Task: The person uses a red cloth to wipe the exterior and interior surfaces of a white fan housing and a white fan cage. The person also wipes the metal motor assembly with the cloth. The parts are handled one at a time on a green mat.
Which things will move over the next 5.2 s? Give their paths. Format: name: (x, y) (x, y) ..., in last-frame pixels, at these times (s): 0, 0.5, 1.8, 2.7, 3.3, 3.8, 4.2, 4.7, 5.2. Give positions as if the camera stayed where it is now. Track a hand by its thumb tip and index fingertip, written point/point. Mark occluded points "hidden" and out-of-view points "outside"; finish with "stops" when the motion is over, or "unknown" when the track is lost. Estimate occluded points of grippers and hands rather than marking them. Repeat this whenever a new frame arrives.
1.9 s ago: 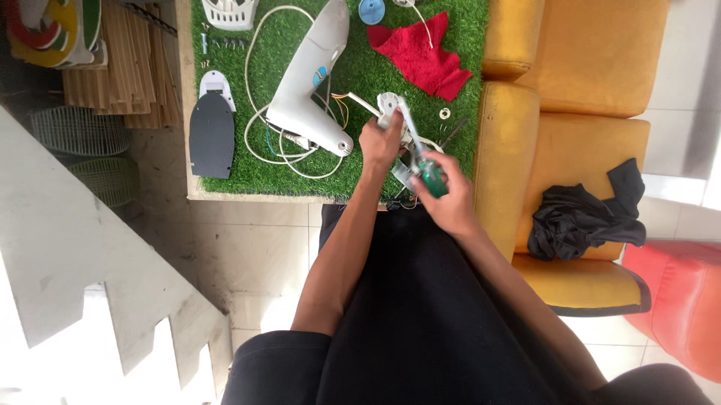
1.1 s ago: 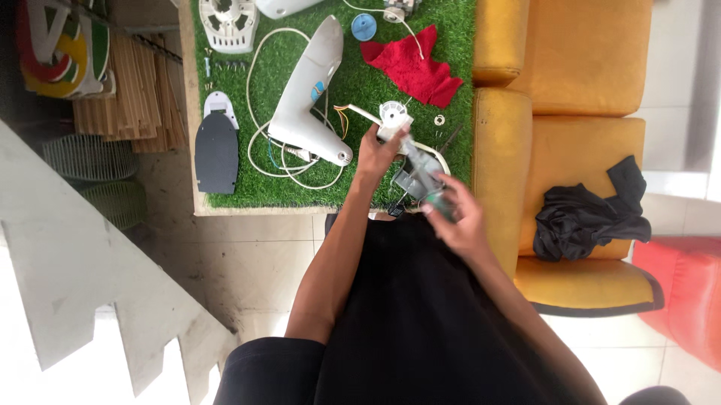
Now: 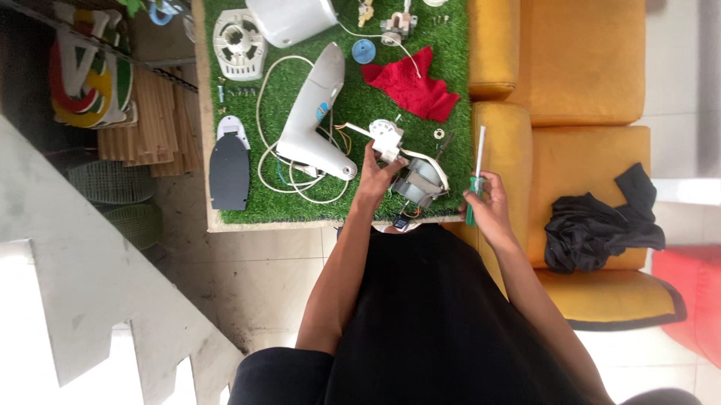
green-handled screwdriver: (477, 182) (471, 177) (480, 173) (462, 166) (452, 156) (457, 160) (460, 163) (461, 168) (466, 178)
metal fan motor assembly with white bracket: (419, 182) (417, 184) (418, 198) (410, 197) (405, 191) (409, 193) (409, 195) (409, 197) (411, 201)
left hand: (405, 161)/(377, 139) (397, 170)/(382, 137) (380, 153)/(390, 163) (369, 152)/(374, 148) (367, 141)/(367, 144) (371, 146)/(371, 149) (367, 152)/(368, 150) (371, 156)/(368, 154) (371, 161)/(369, 157)
right hand: (465, 192)/(474, 174) (465, 194)/(470, 173) (470, 187)/(476, 168) (449, 178)/(453, 163) (436, 164)/(441, 152) (440, 167)/(446, 157) (445, 174)/(450, 163) (445, 177)/(449, 165) (450, 187)/(454, 175)

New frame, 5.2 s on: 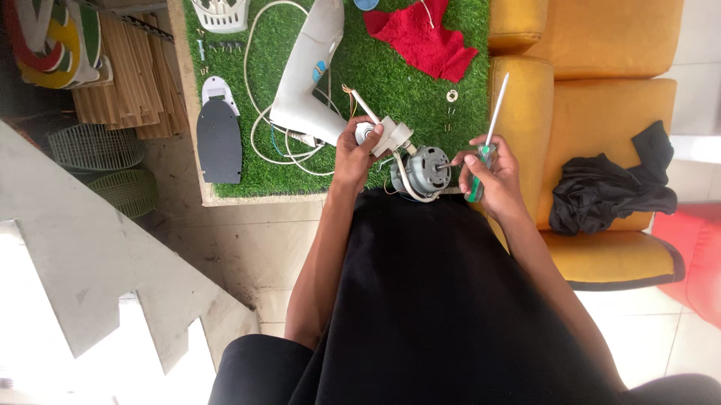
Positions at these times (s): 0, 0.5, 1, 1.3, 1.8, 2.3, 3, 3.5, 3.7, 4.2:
green-handled screwdriver: (487, 146) (488, 149) (484, 147) (484, 150) (477, 148) (448, 168) (379, 205) (370, 208) (413, 176) (431, 185)
metal fan motor assembly with white bracket: (424, 172) (427, 171) (424, 170) (427, 170) (421, 167) (411, 177) (383, 192) (374, 194) (368, 197) (371, 192)
left hand: (380, 127)/(377, 123) (384, 125)/(382, 121) (370, 141)/(350, 124) (407, 153)/(404, 148) (423, 139)/(405, 145) (407, 149)/(403, 152) (371, 156)/(342, 145) (360, 156)/(343, 131) (360, 155)/(342, 133) (379, 144)/(363, 139)
right hand: (468, 157)/(474, 143) (469, 160)/(476, 145) (464, 160)/(469, 148) (465, 161)/(470, 148) (457, 157)/(462, 146) (430, 184)/(432, 171) (377, 233)/(374, 218) (365, 236)/(358, 212) (405, 194)/(396, 168) (429, 200)/(424, 173)

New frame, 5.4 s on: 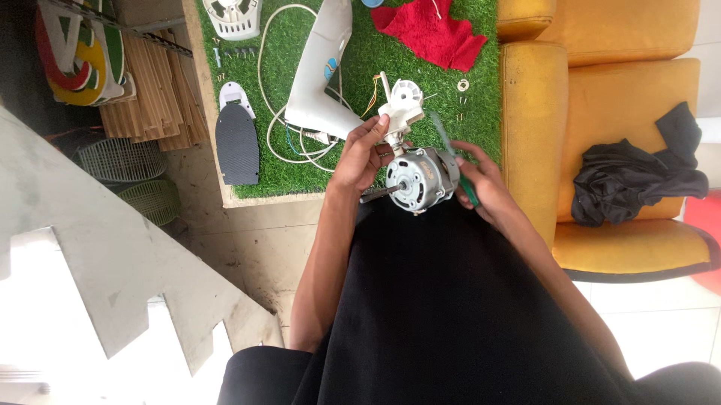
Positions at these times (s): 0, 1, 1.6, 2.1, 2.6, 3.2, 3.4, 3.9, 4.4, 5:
green-handled screwdriver: (455, 163) (453, 132) (452, 125) (491, 134) (503, 128) (492, 55) (480, 25) (450, 6) (453, 29) (453, 29)
metal fan motor assembly with white bracket: (420, 180) (421, 174) (418, 172) (424, 165) (431, 153) (397, 156) (344, 149) (214, 174) (178, 241) (131, 249)
white L-shaped fan stand with cord: (317, 71) (317, 71) (317, 71) (317, 71) (317, 71) (317, 71) (317, 71) (317, 71) (281, 61) (323, 42)
left hand: (384, 118)/(398, 119) (399, 133)/(394, 129) (407, 134)/(382, 125) (439, 163)/(378, 119) (450, 181)/(425, 121) (413, 187)/(390, 128) (363, 189)/(331, 118) (231, 218)/(185, 135) (184, 282)/(167, 206) (107, 297)/(141, 204)
right hand: (456, 162)/(449, 146) (441, 141)/(444, 137) (445, 145)/(444, 135) (483, 148)/(498, 123) (498, 148)/(507, 120) (485, 91)/(486, 54) (474, 61)/(473, 24) (435, 53)/(430, 17) (263, 129)/(237, 70) (283, 137)/(264, 95)

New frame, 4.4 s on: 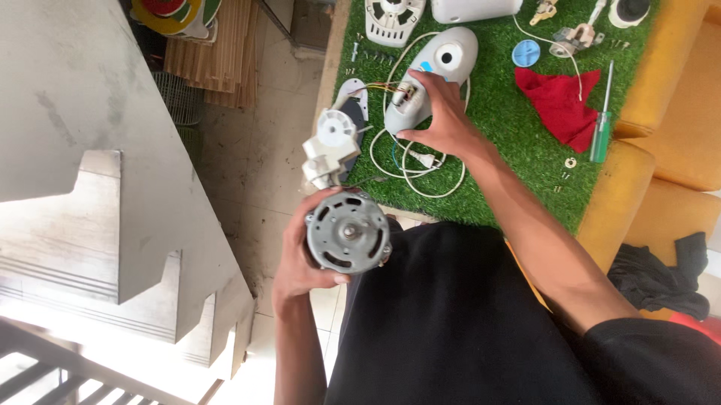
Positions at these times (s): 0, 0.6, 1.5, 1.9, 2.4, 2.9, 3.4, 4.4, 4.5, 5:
metal fan motor assembly with white bracket: (348, 232) (327, 234) (265, 255) (324, 181) (362, 159) (392, 162) (382, 162) (392, 155) (391, 154) (382, 151)
white L-shaped fan stand with cord: (431, 79) (507, 86) (500, 71) (441, 90) (443, 97) (445, 94) (449, 89) stops
red cloth: (560, 106) (560, 106) (560, 106) (560, 106) (560, 106) (560, 106) (560, 106) (560, 106) (560, 106) (546, 87)
left hand: (352, 279)/(339, 190) (281, 271)/(325, 180) (232, 315)/(294, 193) (307, 226)/(314, 147) (355, 194)/(355, 127) (392, 189)/(394, 138) (390, 181)/(388, 134) (422, 176)/(398, 125) (421, 175)/(395, 125) (399, 156)/(377, 120)
right hand: (404, 137)/(413, 75) (441, 157)/(450, 114) (462, 141)/(461, 82) (406, 140)/(406, 97) (418, 146)/(423, 106) (434, 152)/(448, 111) (474, 215)/(480, 192) (547, 154)/(558, 129) (547, 142)/(564, 109) (555, 112)/(554, 103)

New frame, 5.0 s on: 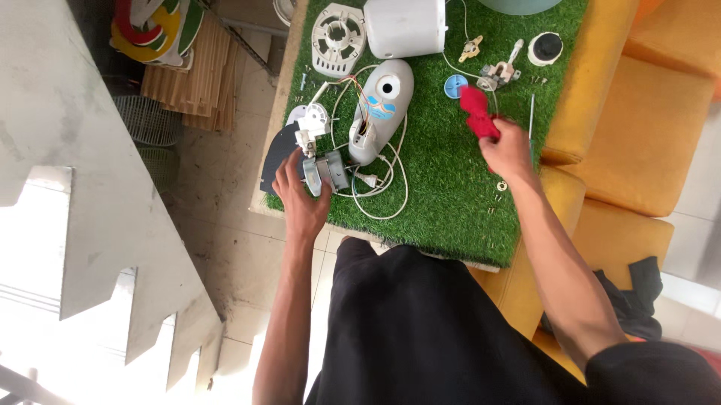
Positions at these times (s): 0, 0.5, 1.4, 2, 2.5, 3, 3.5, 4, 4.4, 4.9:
red cloth: (478, 114) (427, 219) (438, 220) (473, 95) (624, 151) (558, 222) (544, 280) (568, 260) (539, 283) (524, 301)
white vented fan motor housing: (406, 27) (406, 27) (422, 22) (426, 164) (440, 176) (468, 175) (476, 183) (477, 213) (495, 214) (462, 201)
left hand: (325, 181)/(298, 147) (379, 74)/(380, 13) (403, 43)/outside (369, 144)/(404, 139) (381, 168)/(423, 159) (439, 184)/(474, 183) (465, 207)/(461, 183) (432, 215)/(478, 210) (479, 241)/(462, 177) (420, 199)/(459, 193)
right hand: (488, 137)/(488, 128) (453, 233)/(446, 208) (452, 244)/(460, 219) (485, 150)/(494, 107) (630, 196)/(625, 156) (538, 252)/(537, 200) (520, 300)/(513, 259) (547, 276)/(542, 234) (512, 297)/(505, 263) (506, 321)/(490, 278)

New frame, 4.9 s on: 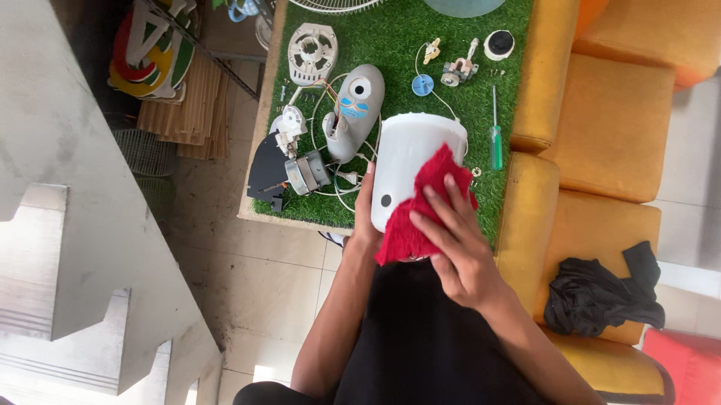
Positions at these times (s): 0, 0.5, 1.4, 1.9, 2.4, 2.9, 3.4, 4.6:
red cloth: (426, 208) (445, 167) (431, 190) (430, 181) (497, 157) (441, 177) (447, 183) (470, 214)
white vented fan motor housing: (417, 174) (423, 190) (421, 185) (423, 189) (418, 164) (415, 148) (413, 140) (453, 186)
left hand: (370, 167)/(408, 163) (383, 171)/(402, 150) (371, 165)/(406, 158) (419, 180)/(381, 126) (369, 147)/(403, 142) (366, 146)/(408, 134) (392, 139)/(364, 145) (445, 248)/(464, 154)
right hand: (430, 245)/(414, 210) (462, 193)/(445, 159) (445, 221)/(426, 192) (420, 221)/(404, 190) (510, 164)/(489, 142) (448, 204)/(444, 167) (448, 211)/(445, 178) (463, 229)/(456, 212)

